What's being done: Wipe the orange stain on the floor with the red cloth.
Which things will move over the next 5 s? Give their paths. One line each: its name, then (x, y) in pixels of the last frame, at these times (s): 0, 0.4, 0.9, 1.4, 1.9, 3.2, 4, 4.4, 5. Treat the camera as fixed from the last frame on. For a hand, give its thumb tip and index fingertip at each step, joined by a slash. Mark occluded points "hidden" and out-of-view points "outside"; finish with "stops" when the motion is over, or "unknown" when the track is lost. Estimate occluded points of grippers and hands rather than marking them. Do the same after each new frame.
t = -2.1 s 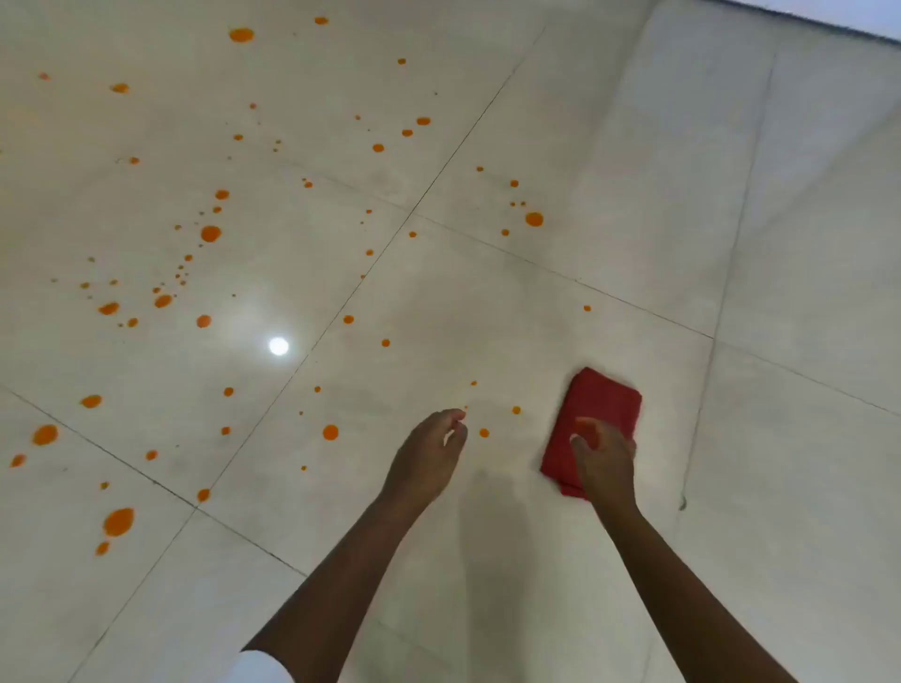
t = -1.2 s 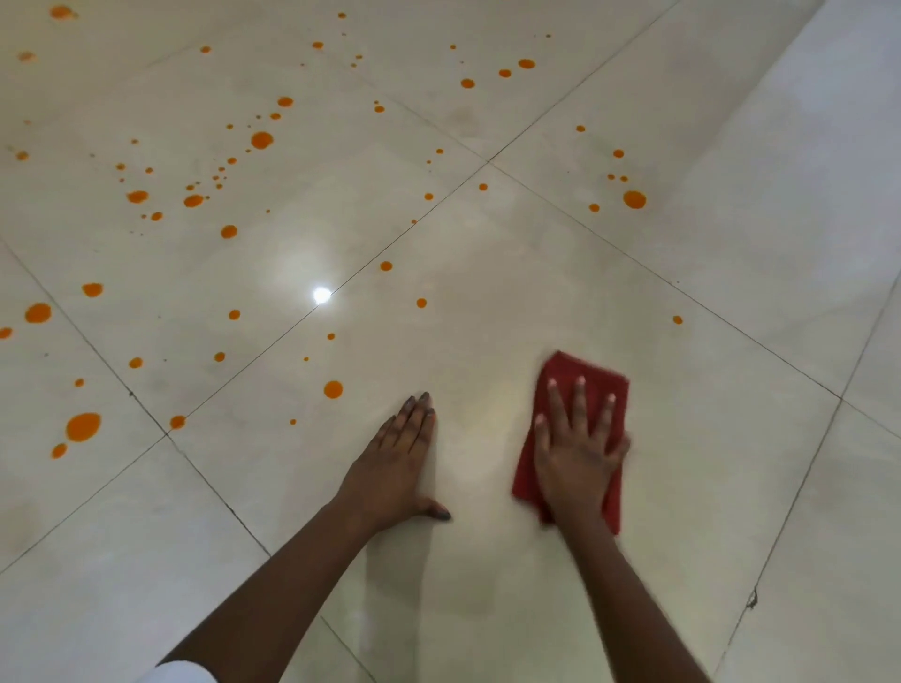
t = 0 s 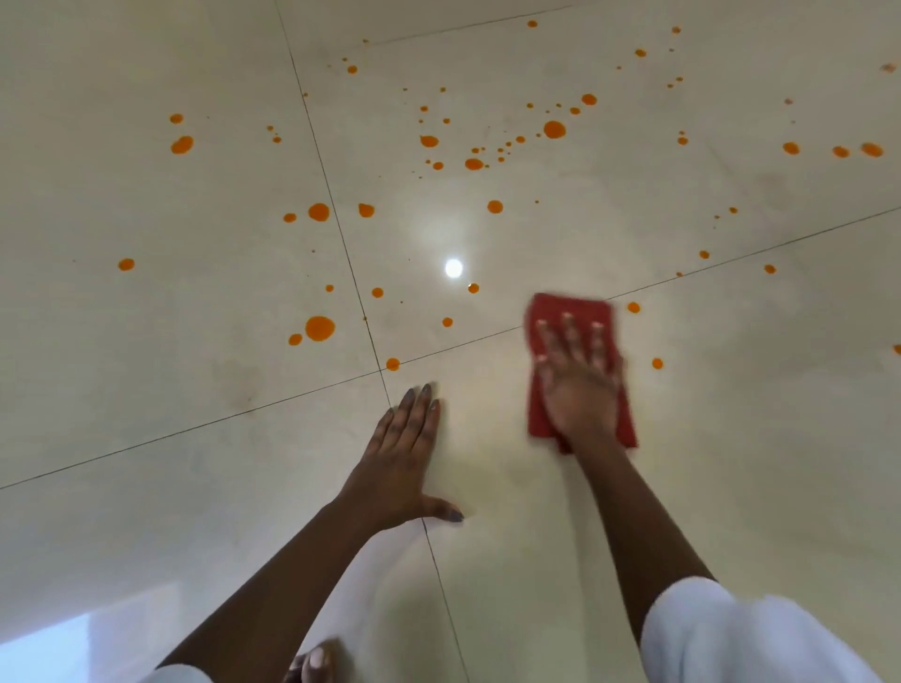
red cloth: (577, 373) (492, 366) (495, 341) (486, 401) (430, 399) (376, 350) (382, 263) (391, 239) (292, 330)
left hand: (471, 514)/(437, 393) (412, 492)/(355, 384) (396, 495)/(340, 383) (375, 482)/(318, 384) (341, 469)/(287, 384) (276, 402)/(242, 297) (291, 333)/(232, 251) (295, 333)/(232, 249) (265, 370)/(207, 280)
right hand: (547, 362)/(549, 323) (458, 364)/(450, 326) (465, 331)/(470, 294) (451, 389)/(462, 348) (393, 390)/(382, 354) (341, 341)/(357, 311) (356, 255)/(364, 225) (365, 228)/(374, 201) (251, 332)/(254, 302)

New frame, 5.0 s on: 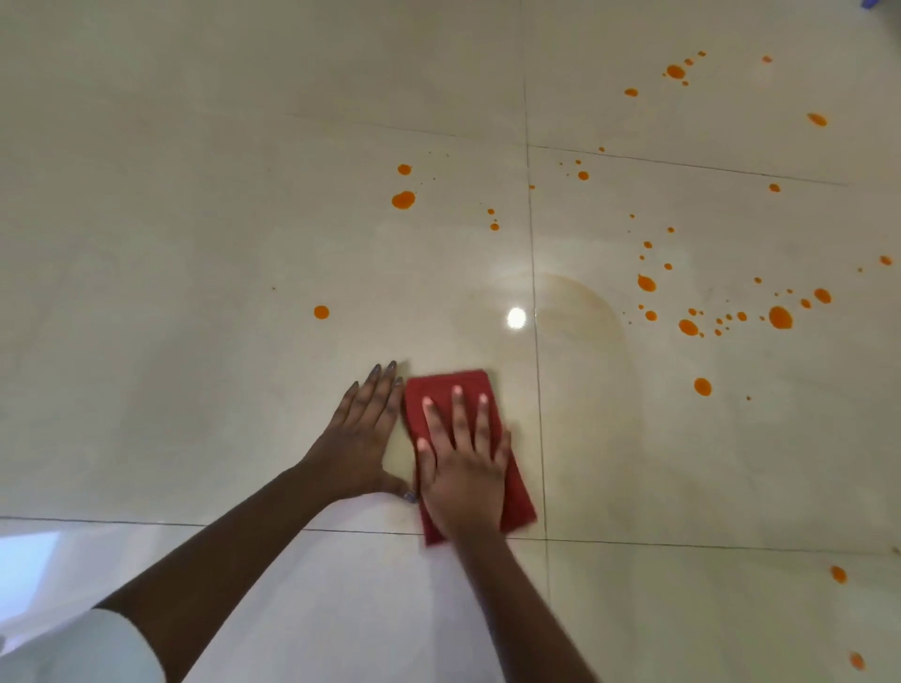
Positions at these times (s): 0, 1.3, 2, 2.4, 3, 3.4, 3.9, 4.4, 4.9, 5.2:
red cloth: (463, 455) (316, 341) (395, 336) (436, 352) (488, 314) (488, 304) (483, 309) (469, 296) (454, 243) (484, 263)
left hand: (424, 491)/(397, 369) (329, 454)/(263, 343) (328, 454)/(258, 340) (353, 438)/(307, 326) (434, 399)/(385, 319) (431, 311)/(411, 245) (393, 313)/(384, 240) (403, 317)/(396, 234) (405, 308)/(392, 224) (398, 291)/(376, 211)
right hand: (422, 441)/(427, 401) (269, 342)/(265, 305) (360, 318)/(373, 285) (397, 334)/(413, 297) (463, 310)/(457, 275) (458, 295)/(454, 264) (451, 292)/(454, 260) (440, 276)/(456, 248) (423, 231)/(433, 201) (460, 246)/(476, 220)

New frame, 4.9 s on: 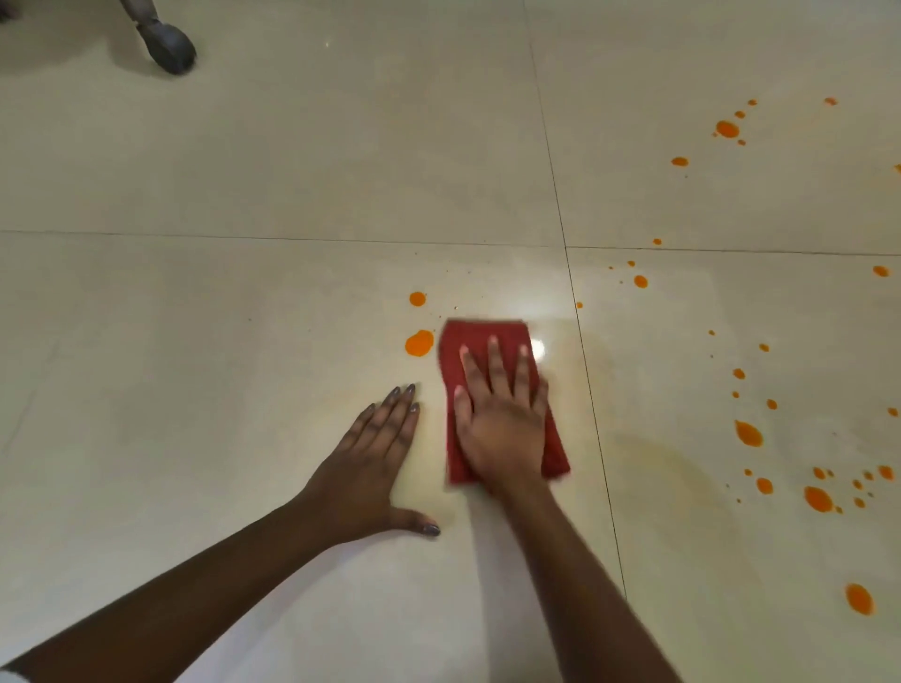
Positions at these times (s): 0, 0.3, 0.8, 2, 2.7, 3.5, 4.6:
red cloth: (498, 403) (540, 427) (455, 403) (526, 424) (689, 471) (813, 532) outside
left hand: (445, 526)/(418, 394) (434, 503)/(397, 375) (408, 477)/(365, 356) (396, 524)/(365, 386) (566, 552)/(554, 413) (682, 558)/(688, 433) outside/(778, 552)
right hand: (458, 390)/(467, 346) (506, 405)/(523, 365) (416, 389)/(426, 348) (494, 397)/(520, 363) (661, 441)/(687, 406) (787, 497)/(828, 469) (885, 633)/outside

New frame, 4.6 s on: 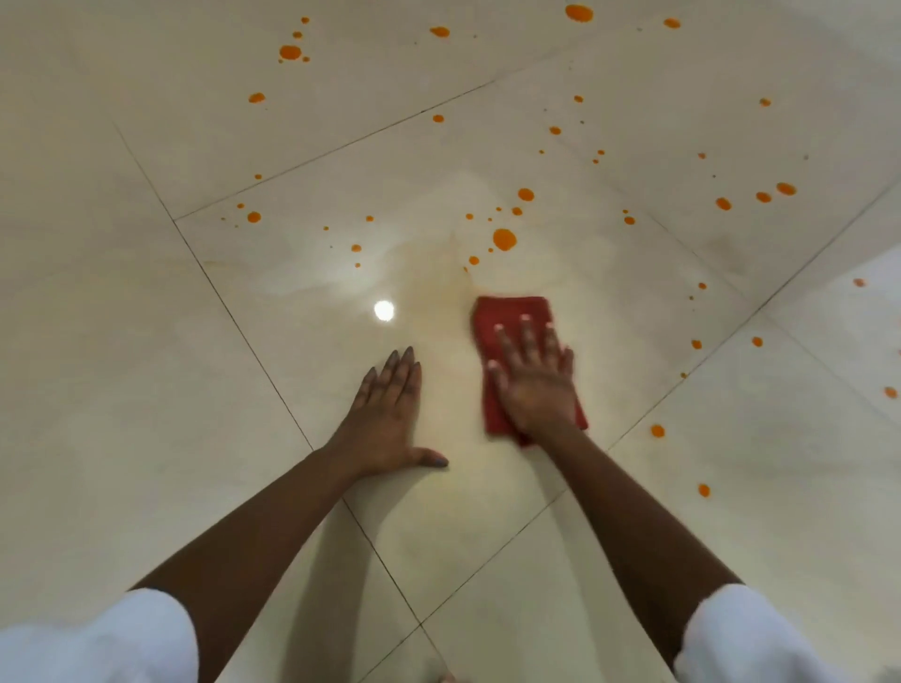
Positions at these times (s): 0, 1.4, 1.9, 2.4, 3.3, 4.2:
red cloth: (527, 369) (661, 483) (673, 403) (702, 336) (575, 318) (474, 321)
left hand: (452, 459)/(417, 357) (591, 470)/(588, 360) (617, 440)/(601, 333) (606, 434)/(596, 328) (482, 373)/(429, 295) (412, 385)/(357, 305)
right hand: (495, 363)/(504, 325) (624, 464)/(641, 427) (638, 389)/(652, 356) (674, 322)/(688, 294) (545, 308)/(558, 278) (439, 316)/(453, 280)

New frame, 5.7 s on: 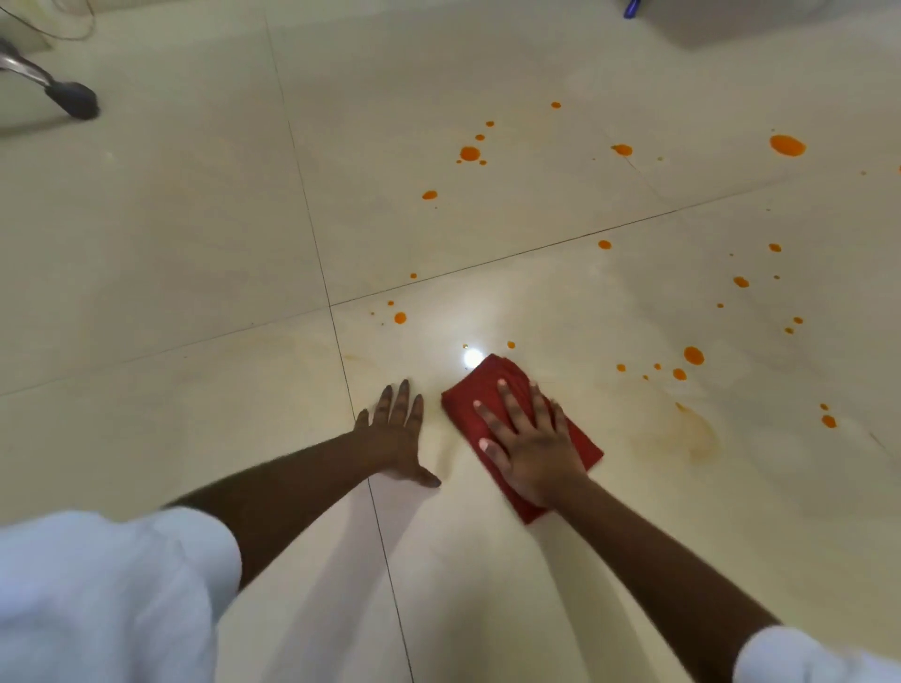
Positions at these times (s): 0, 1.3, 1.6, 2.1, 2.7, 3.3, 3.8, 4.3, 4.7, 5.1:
red cloth: (520, 435) (432, 335) (393, 365) (366, 318) (330, 399) (272, 368) (220, 370) (251, 342) (298, 372) (151, 447)
left hand: (439, 480)/(418, 390) (360, 433)/(320, 347) (346, 414)/(295, 340) (349, 414)/(296, 337) (269, 433)/(199, 373) (202, 439)/(119, 392) (208, 442)/(119, 394) (233, 434)/(155, 385) (229, 441)/(139, 398) (131, 523)/(35, 491)
right hand: (484, 439)/(480, 397) (398, 332)/(397, 301) (350, 366)/(351, 339) (331, 318)/(324, 291) (281, 406)/(286, 382) (225, 373)/(228, 347) (174, 384)/(165, 357) (208, 350)/(198, 325) (255, 382)/(246, 350) (89, 475)/(72, 453)

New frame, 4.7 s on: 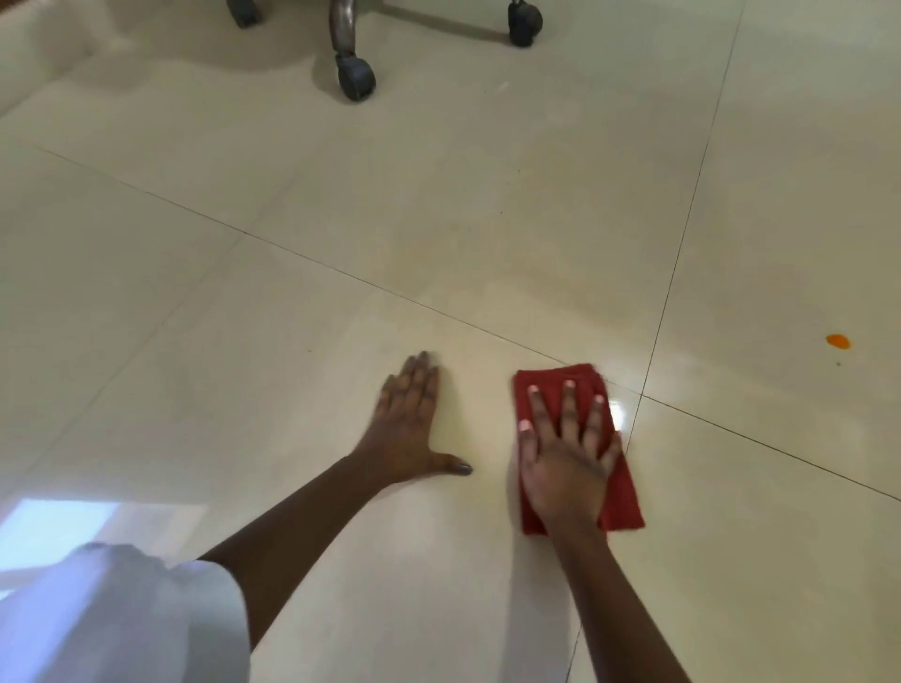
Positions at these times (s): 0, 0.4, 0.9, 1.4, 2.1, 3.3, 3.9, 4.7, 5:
red cloth: (574, 449) (412, 411) (550, 418) (684, 567) (851, 660) (811, 455) (817, 445) (749, 368) (809, 365)
left hand: (474, 464)/(429, 359) (375, 494)/(322, 383) (403, 486)/(354, 379) (617, 520)/(593, 398) (673, 576)/(675, 443) (722, 440)/(725, 355) (723, 435)/(726, 351) (678, 383)/(652, 283) (681, 381)/(654, 282)
right hand: (528, 424)/(539, 383) (362, 403)/(358, 368) (518, 385)/(536, 354) (649, 521)/(681, 487) (819, 593)/(865, 576) (758, 422)/(763, 384) (770, 409)/(789, 376) (703, 341)/(713, 313) (767, 328)/(783, 305)

